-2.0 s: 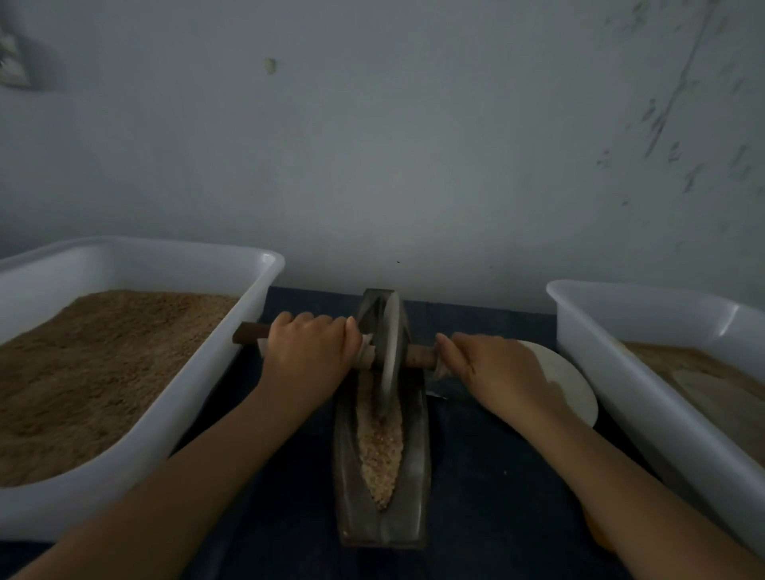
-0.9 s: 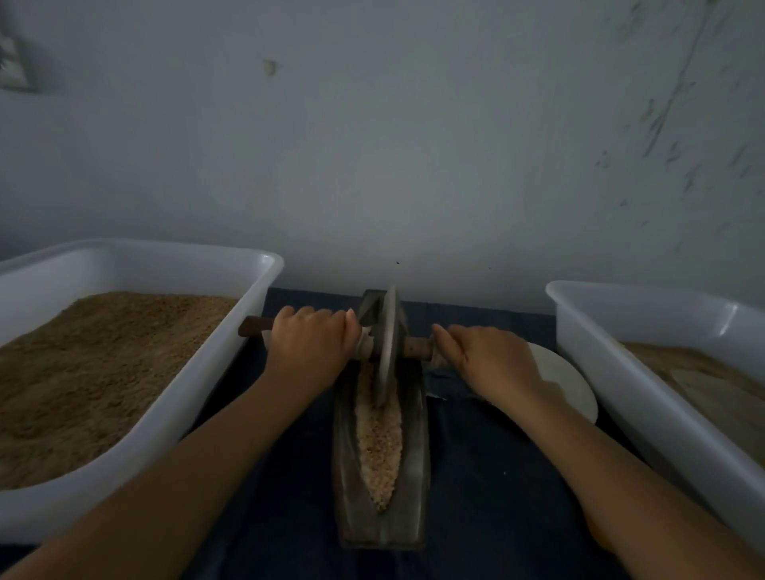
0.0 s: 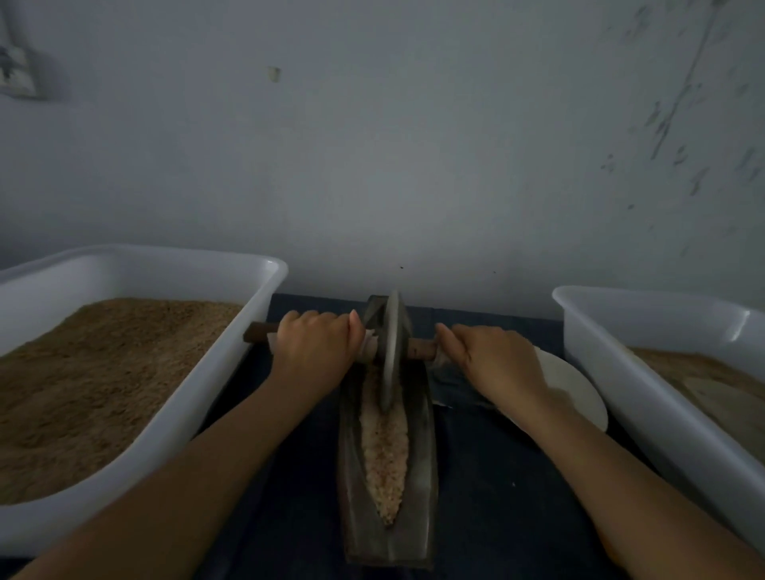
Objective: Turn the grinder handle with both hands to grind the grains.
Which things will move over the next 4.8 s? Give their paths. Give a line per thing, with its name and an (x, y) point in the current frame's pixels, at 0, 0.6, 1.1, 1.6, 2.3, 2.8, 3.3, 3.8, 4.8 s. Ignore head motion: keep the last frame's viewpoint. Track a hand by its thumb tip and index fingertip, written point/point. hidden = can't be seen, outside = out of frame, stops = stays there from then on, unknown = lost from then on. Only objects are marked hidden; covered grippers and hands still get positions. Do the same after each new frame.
metal grinding wheel with wooden axle handle: (391, 348) (395, 400) (393, 355) (395, 384) (393, 346) (394, 393) (392, 362) (393, 368) (388, 346)
left hand: (351, 323)/(349, 318) (348, 361)/(331, 395) (352, 325)/(351, 314) (347, 356)/(342, 355) (346, 333)/(350, 305) (356, 363)/(335, 380) (353, 330)/(339, 350) (356, 335)/(345, 355) (348, 329)/(343, 316)
right hand: (442, 333)/(452, 348) (465, 388)/(486, 415) (443, 342)/(456, 357) (451, 371)/(472, 396) (440, 332)/(455, 349) (458, 378)/(480, 409) (446, 348)/(462, 368) (445, 351)/(465, 376) (437, 328)/(460, 353)

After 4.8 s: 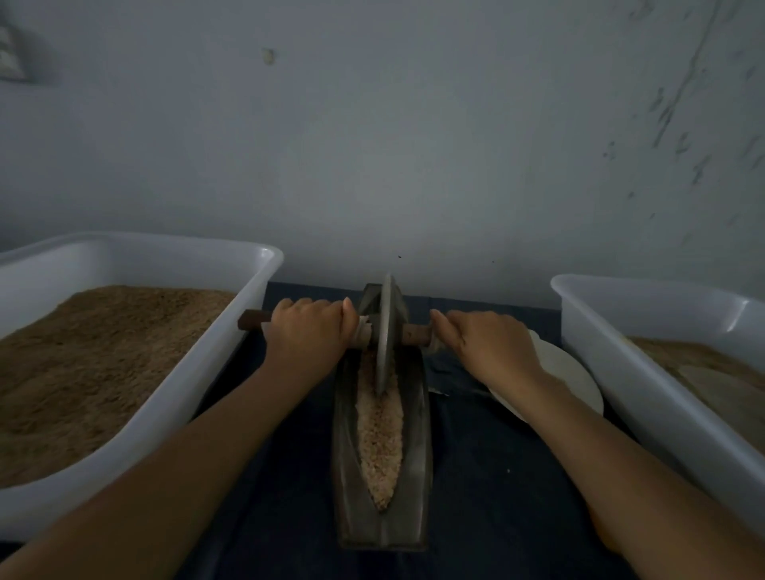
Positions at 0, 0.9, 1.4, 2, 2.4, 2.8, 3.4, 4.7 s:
metal grinding wheel with wooden axle handle: (385, 334) (388, 339) (389, 374) (387, 349) (390, 342) (388, 384) (389, 328) (389, 329)
left hand: (345, 316)/(339, 303) (344, 318)/(340, 306) (347, 337)/(333, 366) (348, 318)/(341, 320) (351, 316)/(345, 312) (339, 349)/(323, 381) (343, 314)/(350, 279) (338, 321)/(349, 274)
right hand: (434, 316)/(457, 341) (438, 320)/(456, 347) (447, 364)/(468, 387) (442, 328)/(457, 354) (439, 328)/(459, 353) (459, 372)/(487, 404) (435, 307)/(457, 342) (492, 277)/(479, 270)

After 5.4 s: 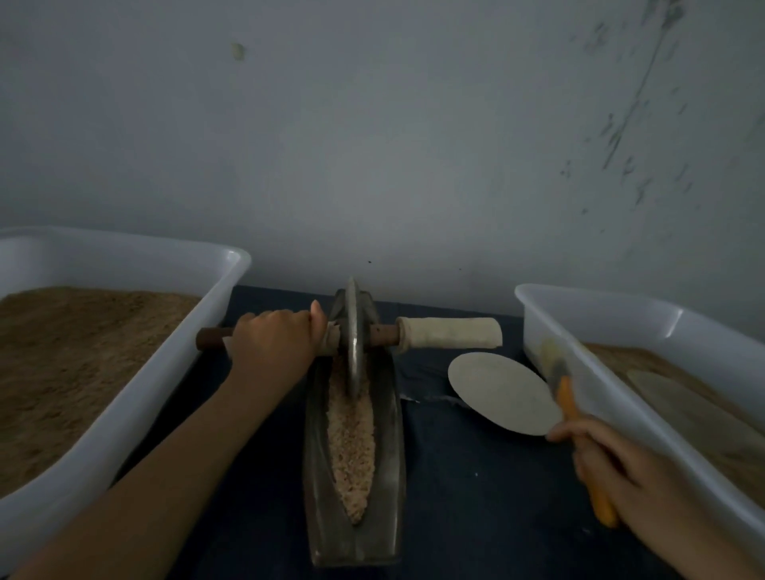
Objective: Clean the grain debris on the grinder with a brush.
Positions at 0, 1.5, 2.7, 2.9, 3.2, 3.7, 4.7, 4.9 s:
metal grinding wheel with wooden axle handle: (354, 336) (358, 335) (356, 337) (356, 336) (356, 346) (355, 380) (351, 387) (351, 387)
orange-handled brush: (574, 425) (394, 354) (376, 382) (415, 351) (511, 258) (423, 254) (370, 307) (382, 299)
left hand: (310, 332)/(321, 284) (303, 334)/(313, 282) (308, 335)/(320, 283) (305, 331)/(317, 283) (308, 330)/(302, 327) (300, 370)/(306, 377) (296, 382)/(306, 369) (295, 382)/(304, 373)
right hand: (576, 440)/(549, 437) (384, 301)/(384, 339) (366, 326)/(366, 362) (412, 289)/(409, 331) (533, 219)/(512, 242) (427, 230)/(415, 250) (359, 281)/(364, 302) (369, 268)/(369, 300)

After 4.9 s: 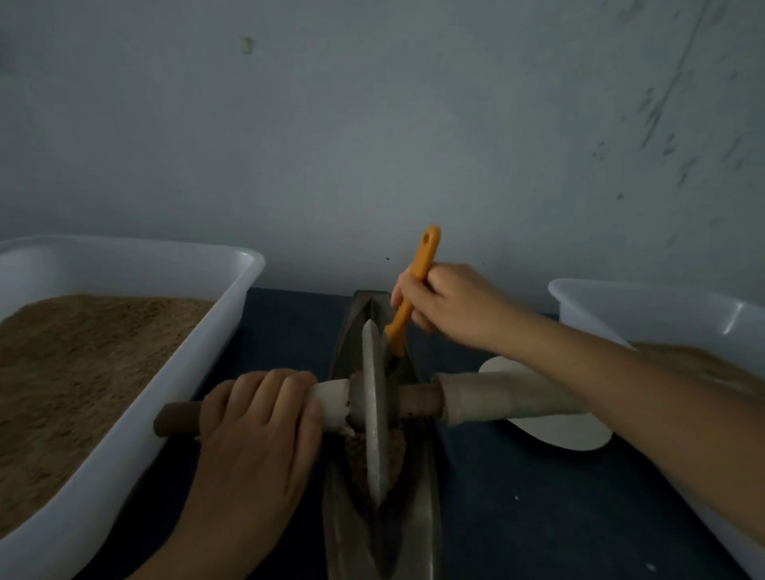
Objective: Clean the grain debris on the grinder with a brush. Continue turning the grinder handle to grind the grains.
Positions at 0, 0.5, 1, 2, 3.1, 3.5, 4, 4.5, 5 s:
metal grinding wheel with wooden axle handle: (374, 403) (375, 403) (372, 400) (375, 399) (385, 413) (384, 362) (382, 377) (384, 378) (384, 370)
orange-handled brush: (406, 305) (409, 292) (681, 348) (613, 573) stops
left hand: (312, 400)/(322, 388) (312, 400)/(320, 390) (311, 400)/(316, 389) (312, 398)/(319, 394) (326, 386)/(317, 409) (338, 335)/(324, 356) (338, 350)/(324, 370) (339, 348)/(323, 367) (339, 360)/(328, 361)
right hand: (390, 269)/(391, 305) (399, 258)/(398, 290) (660, 351)/(631, 365) (486, 414)/(463, 371) (479, 389)/(472, 418) (456, 345)/(457, 369) (460, 367)/(447, 369) (463, 359)/(458, 380) (456, 351)/(459, 375)

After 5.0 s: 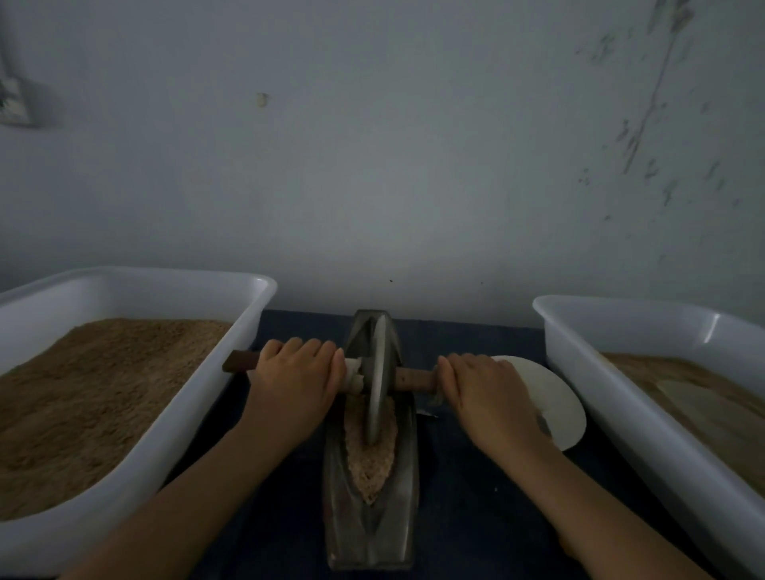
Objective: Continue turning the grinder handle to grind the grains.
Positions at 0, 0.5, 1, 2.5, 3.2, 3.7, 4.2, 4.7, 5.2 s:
metal grinding wheel with wooden axle handle: (379, 378) (377, 395) (378, 370) (378, 410) (379, 371) (381, 398) (380, 359) (379, 408) (379, 353)
left hand: (340, 370)/(330, 371) (335, 371)/(323, 394) (341, 350)/(332, 363) (329, 378)/(316, 407) (340, 342)/(329, 364) (332, 363)/(315, 398) (336, 331)/(327, 352) (329, 370)/(316, 404) (341, 328)/(334, 338)
right hand: (442, 360)/(446, 382) (441, 372)/(448, 392) (438, 351)/(444, 372) (450, 390)/(463, 418) (439, 353)/(442, 364) (449, 383)/(458, 398) (440, 344)/(441, 350) (451, 387)/(463, 414) (438, 330)/(439, 345)

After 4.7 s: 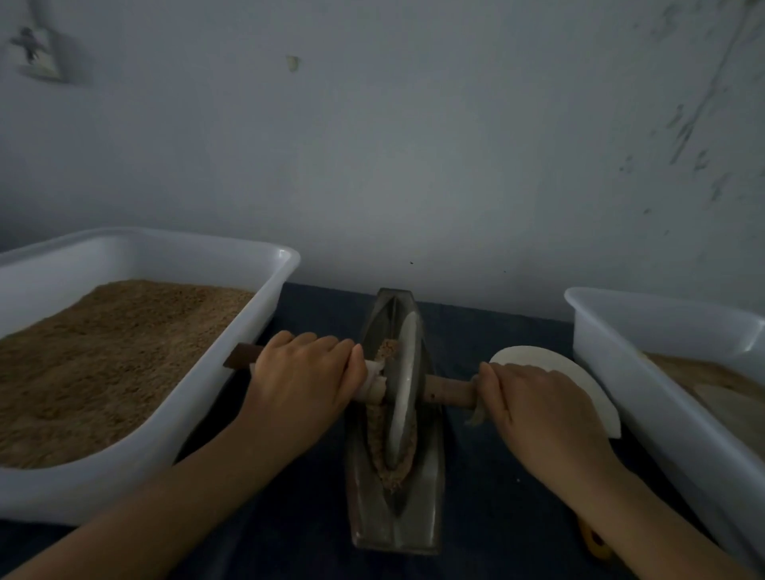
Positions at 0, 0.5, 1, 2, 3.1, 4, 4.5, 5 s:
metal grinding wheel with wooden axle handle: (404, 387) (403, 333) (404, 386) (404, 366) (402, 343) (403, 339) (404, 379) (402, 360)
left hand: (355, 345)/(339, 378) (366, 304)/(357, 314) (356, 350)/(340, 378) (361, 326)/(343, 359) (362, 307)/(347, 331) (363, 306)/(352, 322) (356, 339)/(338, 370) (356, 324)/(337, 356)
right hand: (480, 372)/(490, 400) (465, 314)/(464, 330) (482, 372)/(493, 402) (475, 361)/(482, 384) (468, 329)/(470, 352) (469, 325)/(467, 330) (478, 365)/(493, 403) (472, 345)/(478, 370)

